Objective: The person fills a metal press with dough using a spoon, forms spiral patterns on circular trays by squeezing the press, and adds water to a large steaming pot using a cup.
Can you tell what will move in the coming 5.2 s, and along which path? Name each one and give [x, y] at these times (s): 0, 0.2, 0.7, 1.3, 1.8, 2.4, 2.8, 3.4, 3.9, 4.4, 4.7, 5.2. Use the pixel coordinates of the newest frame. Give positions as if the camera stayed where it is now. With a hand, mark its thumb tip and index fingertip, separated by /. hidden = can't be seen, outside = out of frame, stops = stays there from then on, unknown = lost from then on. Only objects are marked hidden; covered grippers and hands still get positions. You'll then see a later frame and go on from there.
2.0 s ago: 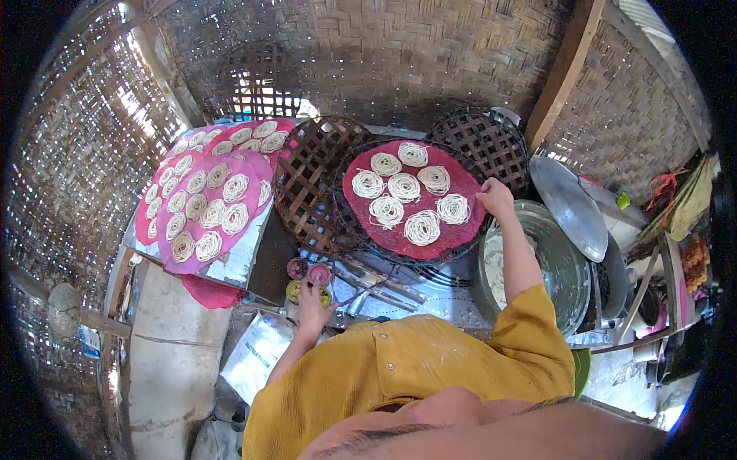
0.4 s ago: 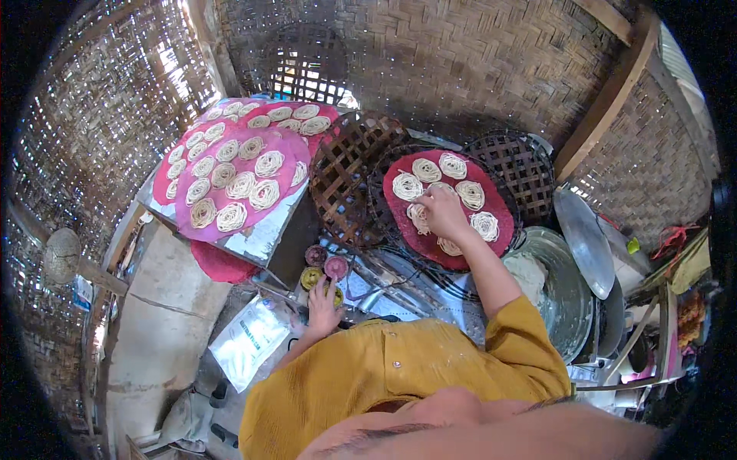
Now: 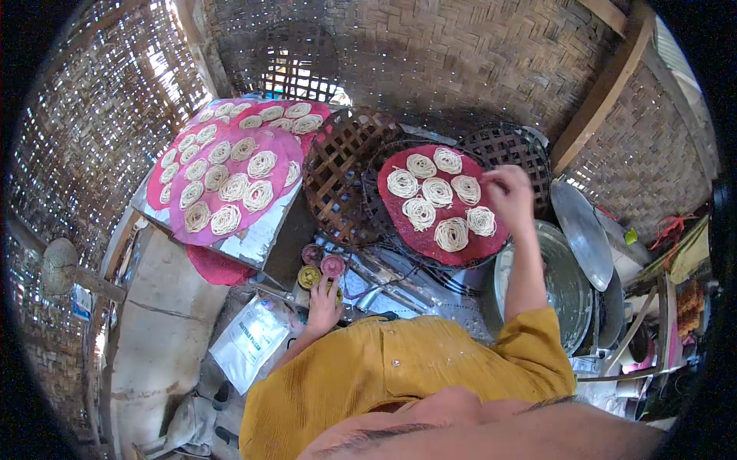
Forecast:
stained yellow plastic cup: hidden hidden hidden [417, 270] [429, 269] [421, 237] stops
yellow plastic cup: [335, 296] [336, 295] [390, 262] [451, 256] [457, 258] [529, 200] [508, 197] [508, 167] [510, 188] [511, 209] [506, 170] [463, 140]
blue plastic cup: hidden hidden hidden [435, 259] [442, 262] [519, 199] hidden hidden hidden hidden [498, 173] [488, 168]
pink plastic cup: hidden hidden hidden [426, 267] [433, 267] [512, 200] hidden hidden hidden [502, 220] stops
left hand: [342, 307]/[337, 278] [340, 307]/[338, 278] [389, 281]/[388, 239] [420, 288]/[418, 226] [427, 290]/[436, 233] [418, 259]/[419, 233] [413, 262]/[413, 215] [379, 261]/[363, 221] [351, 260]/[337, 227] [357, 260]/[346, 227] [351, 259]/[339, 228] [338, 260]/[322, 235]
right hand: [497, 188]/[493, 179] [567, 225]/[569, 222] [474, 284]/[490, 241] [432, 277]/[432, 242] [439, 280]/[442, 245] [512, 208]/[525, 193] [496, 212]/[510, 188] [497, 185]/[511, 166] [503, 204]/[513, 180] [504, 230]/[513, 204] [490, 186]/[509, 168] [446, 156]/[469, 142]

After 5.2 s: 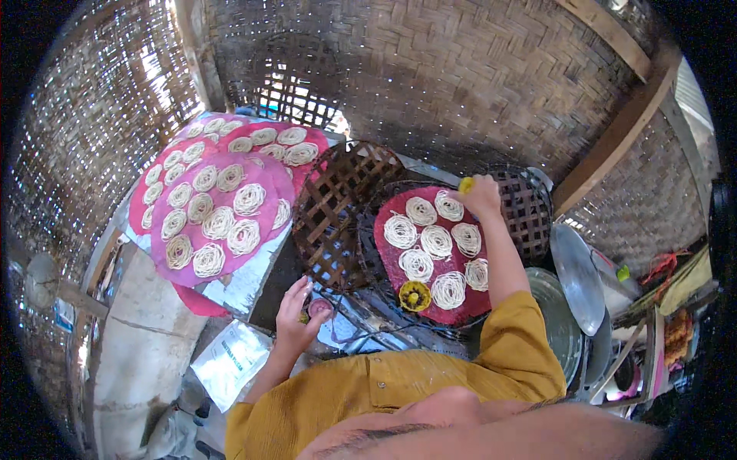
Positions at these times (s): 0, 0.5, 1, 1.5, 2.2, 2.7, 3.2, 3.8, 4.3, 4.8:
dark woven bamboo tray with green rim: [510, 215] [510, 215] [504, 207] [495, 213] [477, 236] [445, 244] [440, 251] stops
yellow plastic cup: [466, 185] [390, 194] [404, 201] stops
left hand: [326, 312]/[310, 286] [319, 282]/[304, 259] [310, 306]/[300, 288] [346, 299]/[342, 275] [375, 189]/[371, 183] [376, 229]/[376, 210] [378, 228]/[356, 209] [289, 270]/[285, 250] [208, 316]/[198, 294] [218, 320]/[209, 300]
right hand: [446, 198]/[470, 183] [377, 203]/[401, 178] [527, 212]/[544, 207] [546, 219]/[545, 223] [512, 295]/[513, 297] [466, 324]/[460, 313] [455, 333]/[460, 313] [519, 228]/[520, 222] [491, 220]/[489, 219] [504, 199]/[500, 201]

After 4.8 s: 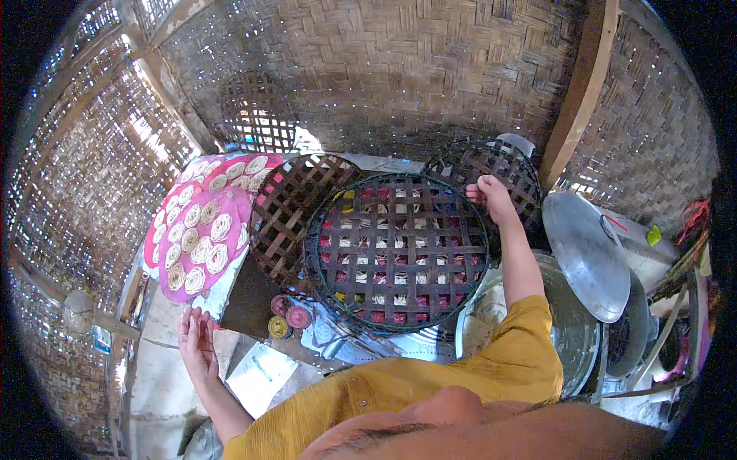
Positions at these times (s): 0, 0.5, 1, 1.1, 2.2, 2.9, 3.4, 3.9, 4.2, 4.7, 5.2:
dark woven bamboo tray with green rim: [398, 251] [398, 251] [398, 251] [398, 251] [372, 222] [291, 172] [276, 190] [234, 192] [222, 195] [328, 203] [420, 241]
pink plastic cup: hidden hidden hidden hidden hidden [481, 249] [466, 260] [474, 263] [474, 263] [474, 263] hidden
left hand: [190, 321]/[187, 308] [198, 325]/[196, 313] [195, 332]/[194, 319] [195, 332]/[193, 317] [267, 240]/[290, 228] [194, 230]/[208, 208] [179, 246]/[190, 226] [160, 261]/[166, 243] [160, 265]/[163, 246] [239, 230]/[248, 214] [329, 232]/[321, 211]
right hand: [479, 178]/[477, 181] [481, 170]/[478, 170] [494, 196]/[503, 194] [487, 198]/[495, 194] [494, 199]/[489, 201] [473, 254]/[490, 224] [457, 261]/[463, 215] [354, 210]/[363, 182] [343, 219]/[352, 178] [449, 188]/[442, 182] [518, 267]/[512, 262]

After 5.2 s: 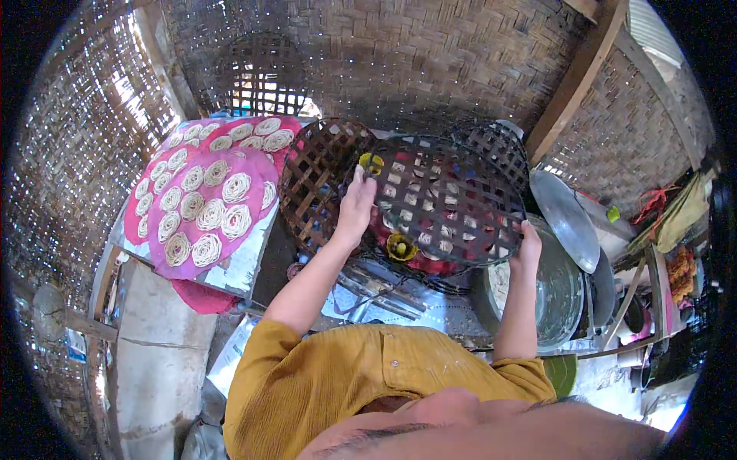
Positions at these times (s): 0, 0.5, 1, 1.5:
dark woven bamboo tray with green rim: [447, 201] [481, 175] [473, 185] [430, 201]
left hand: [374, 189]/[357, 170] [396, 262]/[384, 212] [403, 271]/[398, 232] [365, 211]/[349, 190]
right hand: [524, 223]/[518, 220] [557, 228]/[552, 223] [555, 231]/[550, 224] [498, 235]/[501, 227]

